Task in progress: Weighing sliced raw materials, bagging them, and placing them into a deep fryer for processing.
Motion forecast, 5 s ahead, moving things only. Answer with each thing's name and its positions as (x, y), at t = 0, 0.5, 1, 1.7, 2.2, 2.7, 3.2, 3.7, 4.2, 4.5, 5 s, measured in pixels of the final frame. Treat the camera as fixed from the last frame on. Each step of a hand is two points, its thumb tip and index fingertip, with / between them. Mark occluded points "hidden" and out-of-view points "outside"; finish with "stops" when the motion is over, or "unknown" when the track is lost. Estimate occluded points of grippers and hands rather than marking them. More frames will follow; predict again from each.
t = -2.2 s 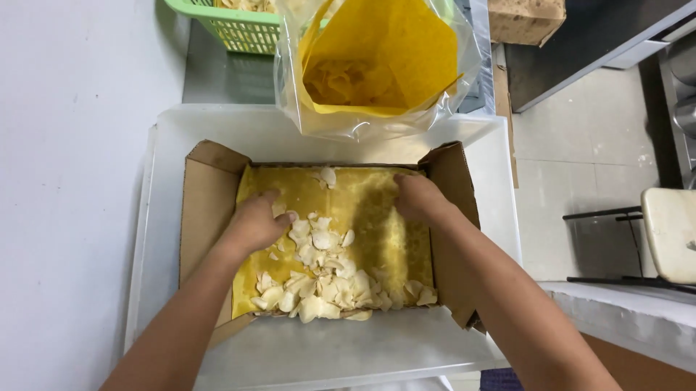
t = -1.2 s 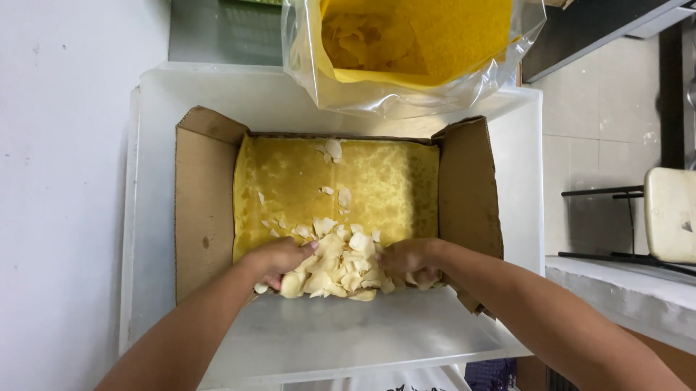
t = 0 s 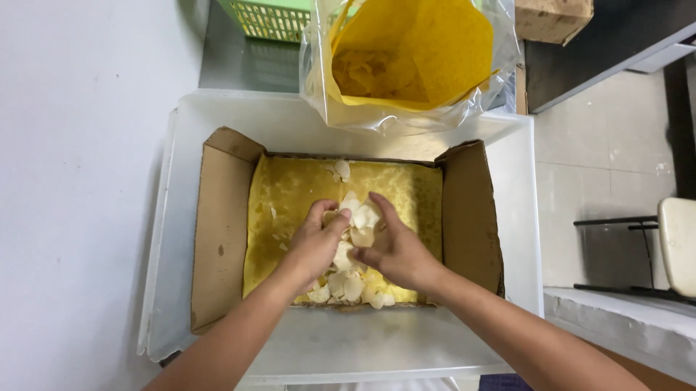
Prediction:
handful of pale chips: (355, 228) (466, 31) hidden hidden hidden hidden hidden hidden hidden hidden hidden
handful of pale chips: hidden (339, 247) (339, 247) (339, 247) (324, 275) (342, 268) (344, 261) (342, 243) (361, 202) (446, 44) hidden
left hand: (350, 211)/(340, 204) outside (400, 6)/outside (371, 31)/(367, 37) (292, 262)/(281, 243) (328, 285)/(312, 242) (346, 299)/(329, 234) (344, 280)/(339, 226) (352, 244)/(361, 174) (385, 134)/outside (362, 133)/(386, 116)
right hand: (347, 255)/(367, 195) (426, 111)/outside (434, 42)/(419, 13) (356, 195)/(349, 173) (350, 272)/(333, 262) (372, 283)/(377, 268) (351, 303)/(359, 234) (338, 270)/(343, 223) (363, 230)/(363, 183) (408, 112)/(435, 15) (458, 24)/outside

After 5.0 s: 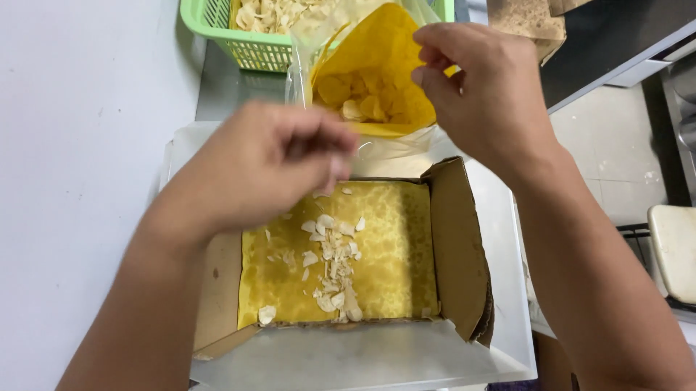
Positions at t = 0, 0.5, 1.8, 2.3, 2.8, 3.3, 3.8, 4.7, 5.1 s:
handful of pale chips: (335, 261) (335, 261) (328, 271) (321, 265) (319, 243) (386, 95) hidden hidden hidden
left hand: (343, 171)/(365, 153) (295, 262)/(283, 223) (327, 300)/(323, 295) (322, 301)/(309, 243) (314, 254)/(319, 237) (358, 105)/(384, 65) (252, 221)/(270, 196) (280, 265)/(281, 247) (287, 266)/(302, 260)
right hand: (424, 72)/(415, 43) (338, 216)/(334, 199) (343, 310)/(346, 285) (336, 300)/(324, 234) (327, 260)/(320, 235) (384, 105)/(391, 61) (317, 246)/(304, 221) (321, 220)/(308, 218) (361, 99)/(364, 88)

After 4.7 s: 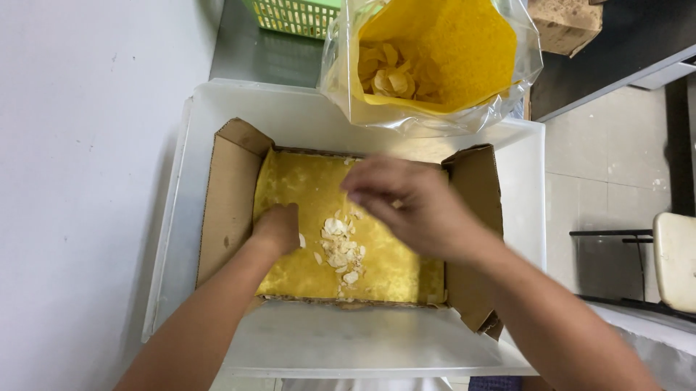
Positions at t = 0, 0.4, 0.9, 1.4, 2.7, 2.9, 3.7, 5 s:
left hand: (290, 237)/(292, 219) (297, 238)/(312, 234) (334, 230)/(343, 215) (319, 219)/(328, 219) (321, 240)/(326, 221) (332, 261)/(336, 233) (293, 211)/(303, 203) (280, 248)/(279, 248)
right hand: (352, 196)/(340, 193) (425, 62)/(431, 50) (353, 235)/(350, 206) (354, 229)/(348, 222) (351, 267)/(349, 252) (366, 235)/(360, 228) (473, 54)/(477, 58) (433, 306)/(427, 302)

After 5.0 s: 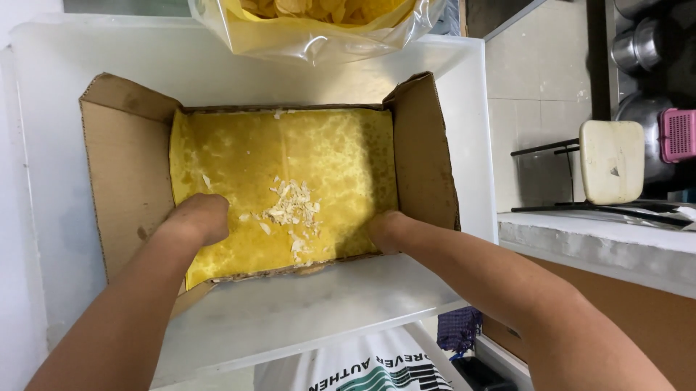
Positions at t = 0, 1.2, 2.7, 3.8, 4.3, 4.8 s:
clear plastic bag lined with yellow paper: (315, 24) (315, 24) (315, 24) outside outside outside
translucent plastic bin with paper-lined cardboard insert: (266, 195) (266, 195) (297, 189) (290, 188) stops
left hand: (219, 225)/(220, 225) (222, 225)/(221, 224) (78, 236)/(46, 229) outside outside outside
right hand: (394, 249)/(388, 246) (386, 248)/(377, 243) (488, 109)/(523, 79) outside outside outside

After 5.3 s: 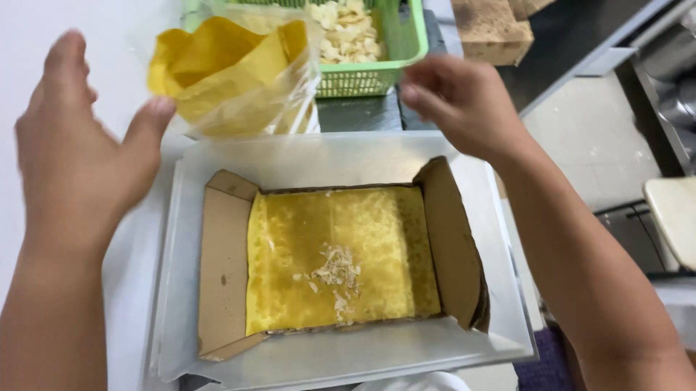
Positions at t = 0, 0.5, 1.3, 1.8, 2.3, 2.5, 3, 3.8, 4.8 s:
left hand: (166, 104)/(76, 39) (430, 331)/(419, 298) (600, 287)/(585, 267) (564, 193)/(554, 177) (517, 151)/(502, 139) (475, 128)/(455, 124) (424, 112)/(398, 122) (425, 107)/(399, 121) (424, 103)/(398, 114)
right hand: (402, 91)/(406, 86) (515, 285)/(514, 265) (618, 359)/(610, 338) unknown

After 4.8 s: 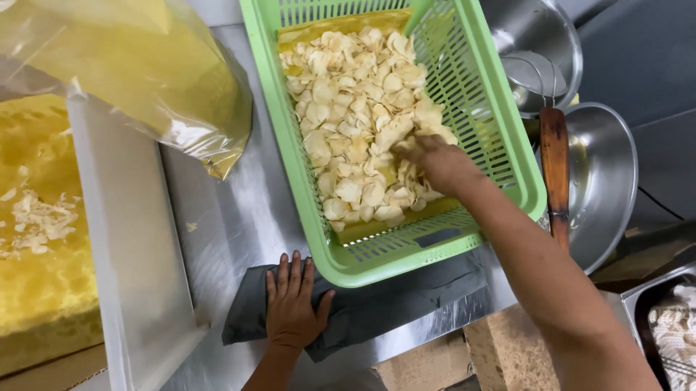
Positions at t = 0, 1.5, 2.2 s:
right hand: (419, 166)/(394, 154) (383, 199)/(373, 186) (386, 260)/(398, 234)

